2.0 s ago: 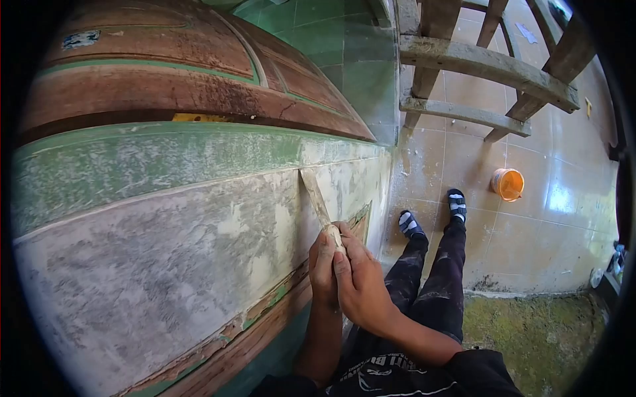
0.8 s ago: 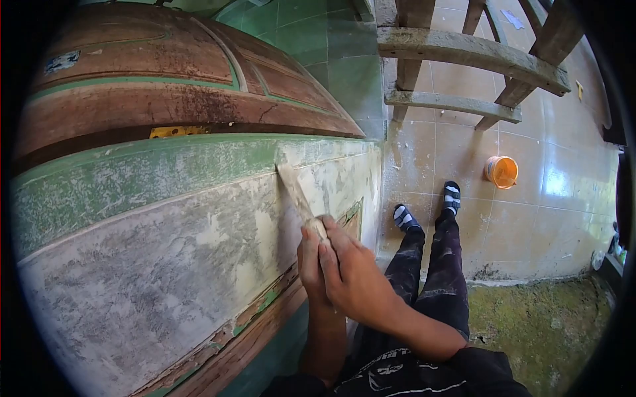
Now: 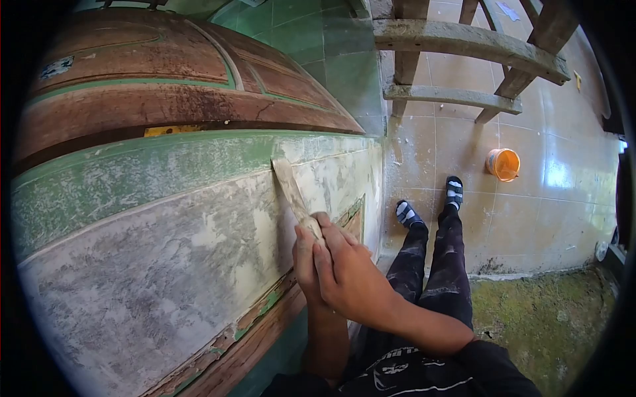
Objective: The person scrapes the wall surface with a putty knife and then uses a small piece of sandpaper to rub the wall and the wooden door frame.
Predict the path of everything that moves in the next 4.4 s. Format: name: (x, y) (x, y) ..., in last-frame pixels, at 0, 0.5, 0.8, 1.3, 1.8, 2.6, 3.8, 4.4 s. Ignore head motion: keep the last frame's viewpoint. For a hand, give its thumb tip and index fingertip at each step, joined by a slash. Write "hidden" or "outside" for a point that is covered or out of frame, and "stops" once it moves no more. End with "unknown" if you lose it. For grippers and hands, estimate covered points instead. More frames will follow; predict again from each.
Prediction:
putty knife with pale handle: (298, 203) (306, 196) (304, 189) (308, 205) (309, 188) (311, 196) (304, 192) (310, 202)
left hand: (294, 237)/(329, 220) (303, 234)/(333, 222) (311, 229)/(337, 214) (303, 228)/(338, 221) (317, 220)/(341, 210) (308, 223)/(341, 212) (296, 220)/(332, 214) (306, 226)/(337, 225)
right hand: (321, 246)/(323, 216) (325, 236)/(325, 210) (320, 237)/(323, 209) (330, 247)/(332, 220) (324, 235)/(328, 208) (330, 236)/(335, 209) (324, 235)/(328, 207) (330, 243)/(332, 215)

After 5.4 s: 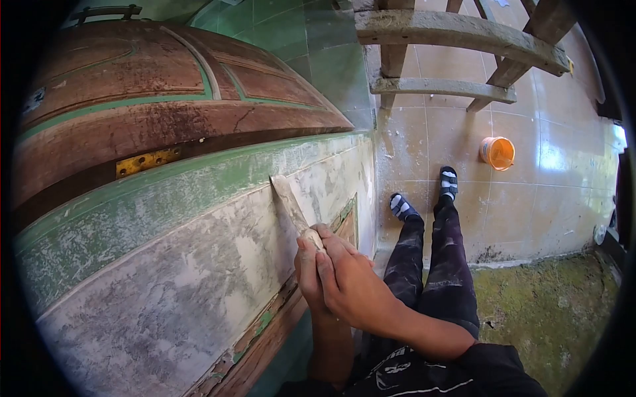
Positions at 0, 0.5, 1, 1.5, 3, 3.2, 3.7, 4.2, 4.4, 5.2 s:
putty knife with pale handle: (298, 218) (302, 217) (303, 203) (308, 209) (303, 217) (300, 203) (298, 218) (282, 211) (283, 226) (313, 213)
left hand: (296, 241)/(328, 233) (298, 240)/(328, 228) (305, 237)/(330, 223) (306, 236)/(342, 217) (315, 239)/(337, 222) (295, 234)/(331, 218) (291, 243)/(327, 224) (275, 241)/(314, 224) (276, 253)/(312, 234) (304, 235)/(340, 226)
right hand: (320, 258)/(320, 228) (327, 254)/(325, 229) (325, 244)/(321, 217) (331, 242)/(329, 221) (326, 251)/(328, 224) (322, 248)/(325, 222) (320, 258)/(324, 233) (305, 254)/(314, 233) (310, 272)/(317, 245) (333, 251)/(335, 224)

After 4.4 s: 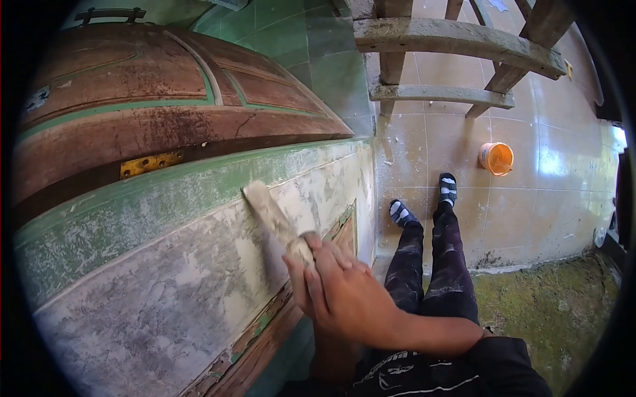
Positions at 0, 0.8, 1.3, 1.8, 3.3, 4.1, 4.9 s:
putty knife with pale handle: (282, 229) (312, 217) (308, 215) (303, 202) (314, 190) (319, 192) (320, 210)
left hand: (275, 255)/(310, 237) (303, 239)/(338, 230) (304, 235)/(339, 224) (302, 232)/(330, 219) (311, 214)/(339, 203) (319, 209)/(346, 207) (315, 229)/(339, 223)
right hand: (308, 274)/(315, 248) (331, 254)/(334, 228) (327, 247)/(329, 223) (321, 237)/(325, 217) (329, 220)/(332, 206) (336, 216)/(340, 204) (338, 235)/(339, 219)

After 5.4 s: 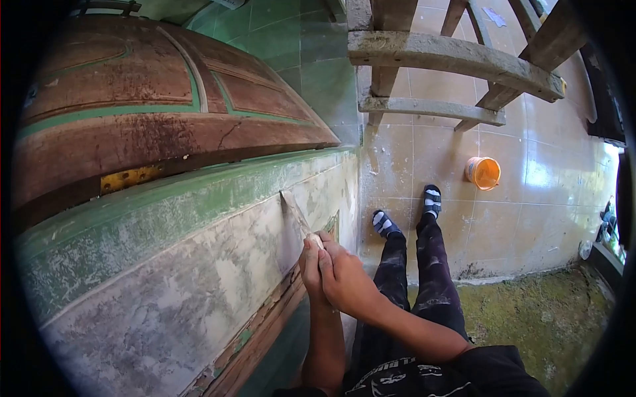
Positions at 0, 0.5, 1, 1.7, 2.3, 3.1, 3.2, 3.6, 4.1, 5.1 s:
putty knife with pale handle: (303, 224) (302, 224) (304, 214) (302, 222) (296, 230) (304, 197) (307, 202) (305, 211) (306, 207) (308, 215)
left hand: (303, 243)/(327, 238) (298, 239)/(324, 234) (300, 232)/(325, 231) (295, 242)/(324, 232) (290, 253)/(321, 243) (301, 218)/(325, 217) (302, 222)/(327, 221) (297, 225)/(327, 222) (302, 222)/(328, 222) (308, 225)/(330, 226)
right hand: (320, 255)/(321, 234) (318, 250)/(320, 233) (321, 243)/(320, 227) (319, 254)/(321, 233) (319, 265)/(318, 241) (319, 226)/(321, 217) (323, 229)/(325, 218) (322, 234)/(324, 223) stops

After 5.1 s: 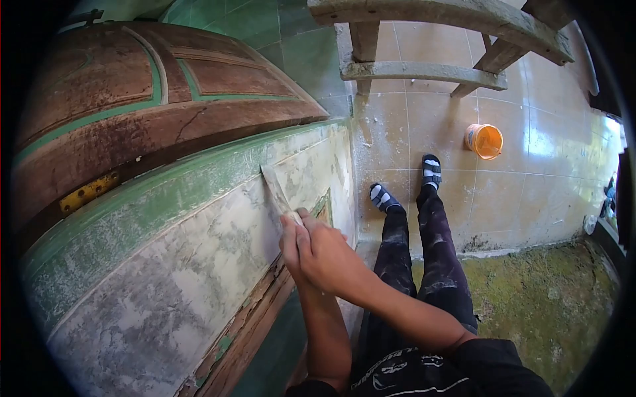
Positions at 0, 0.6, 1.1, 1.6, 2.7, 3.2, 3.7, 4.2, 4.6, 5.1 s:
putty knife with pale handle: (282, 202) (281, 187) (283, 197) (290, 186) (291, 184) (291, 192) (290, 192) (295, 177) (291, 179) (288, 182)
left hand: (284, 214)/(310, 213) (278, 205)/(308, 202) (282, 210)/(310, 211) (281, 201)/(307, 199) (290, 194)/(313, 194) (287, 201)/(312, 201) (287, 200)/(312, 200) (296, 188)/(315, 188) (291, 197)/(317, 196) (287, 199)/(309, 196)
right hand: (300, 226)/(305, 211) (298, 216)/(304, 201) (298, 222)/(304, 209) (307, 211)/(311, 203) (307, 206)/(310, 199) (307, 212)/(310, 203) (305, 212)/(308, 207) (309, 196)/(310, 195) (304, 201)/(310, 195) (307, 211)/(310, 200)

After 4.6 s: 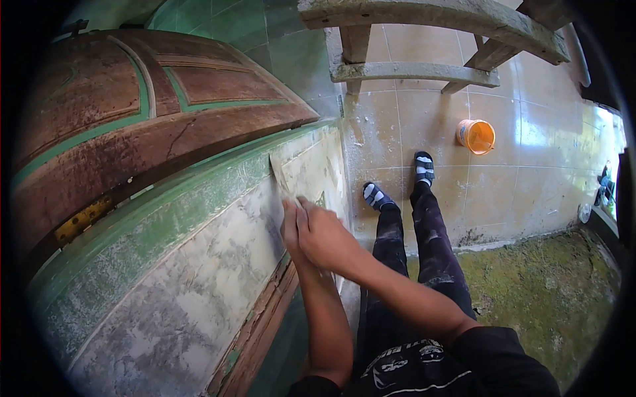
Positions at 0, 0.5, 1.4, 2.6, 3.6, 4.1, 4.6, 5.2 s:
putty knife with pale handle: (286, 190) (284, 193) (292, 193) (300, 175) (299, 182) (305, 180) stops
left hand: (287, 208)/(313, 205) (284, 210)/(305, 206) (297, 203)/(321, 200) (300, 189)/(320, 189) (301, 198)/(321, 191) (306, 194)/(323, 189) (306, 189)/(323, 186) (312, 189)/(328, 185)
right hand: (301, 212)/(306, 204) (305, 222)/(307, 210) (308, 210)/(311, 206) (317, 193)/(317, 192) (318, 199)/(316, 191) (322, 196)/(321, 192) (322, 192)/(321, 186) (325, 191)/(323, 193)

